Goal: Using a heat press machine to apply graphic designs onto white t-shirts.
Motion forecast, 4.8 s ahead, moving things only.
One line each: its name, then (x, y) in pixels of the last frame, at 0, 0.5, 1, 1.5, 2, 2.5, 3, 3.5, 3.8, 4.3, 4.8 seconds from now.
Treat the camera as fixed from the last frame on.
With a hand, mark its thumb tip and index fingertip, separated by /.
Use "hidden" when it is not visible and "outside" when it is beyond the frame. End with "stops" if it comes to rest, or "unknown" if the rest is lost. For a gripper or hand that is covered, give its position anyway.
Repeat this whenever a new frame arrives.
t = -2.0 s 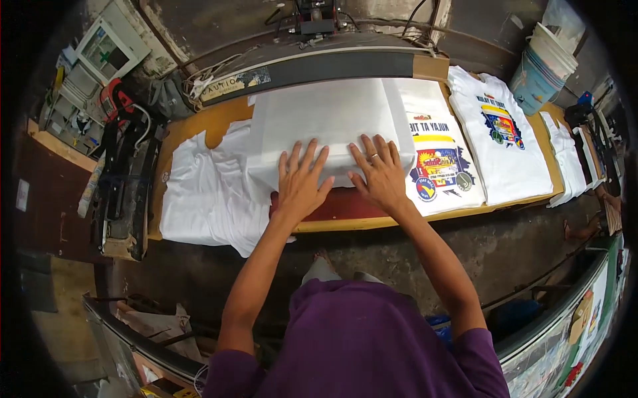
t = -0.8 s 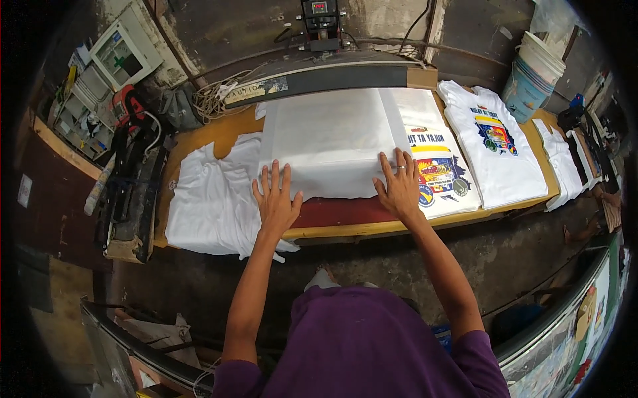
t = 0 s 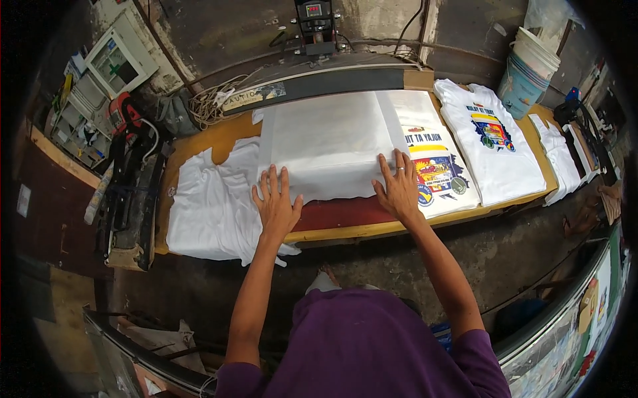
black heat press lid with lever handle: (321, 72) (321, 72) (329, 73) (317, 101) (328, 108) (328, 108) (320, 105) stops
left hand: (298, 198)/(283, 169) (280, 257)/(273, 240) (255, 254)/(250, 240) (255, 132)/(258, 117) (341, 96)/(343, 97) (337, 107)/(343, 101) (330, 105)/(331, 101) (327, 105)/(328, 101) stops
right hand: (376, 181)/(382, 154) (456, 77)/(459, 61) outside (300, 72)/(323, 46) (323, 122)/(329, 120) (316, 129)/(320, 121) (304, 128)/(304, 121) (302, 128)/(303, 126) stops

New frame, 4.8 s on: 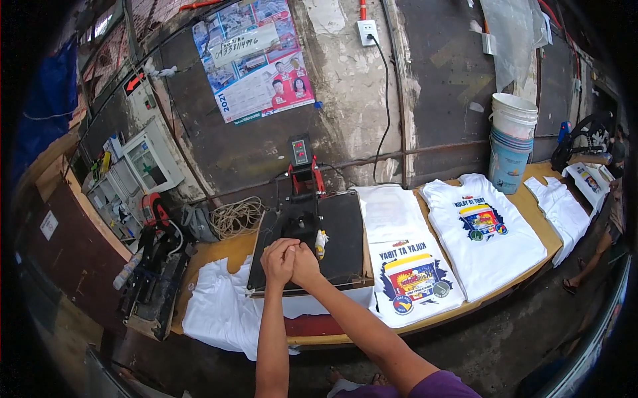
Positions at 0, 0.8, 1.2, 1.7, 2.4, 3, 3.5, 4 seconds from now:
black heat press lid with lever handle: (307, 233) (306, 235) (299, 235) (294, 237) stops

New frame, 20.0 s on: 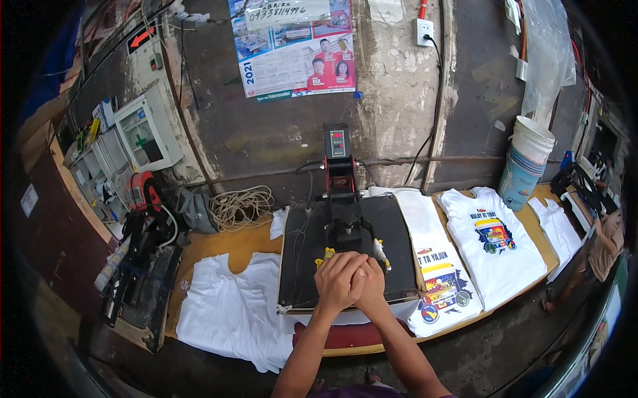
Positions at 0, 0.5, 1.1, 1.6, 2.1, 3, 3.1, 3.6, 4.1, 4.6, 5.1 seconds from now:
black heat press lid with lever handle: (347, 241) (345, 242) (348, 241) (351, 241) (351, 242) (350, 241) (349, 241) (345, 241) (341, 239) (343, 234) (332, 218)
right hand: (343, 275)/(347, 271) (343, 274)/(347, 270) (342, 274)/(347, 271) (342, 275)/(346, 272) (341, 275)/(345, 273) (341, 275)/(345, 273) (341, 275)/(345, 273) (343, 274)/(347, 268) (344, 276)/(349, 267) (347, 269)/(349, 262) (347, 140)/(351, 135)

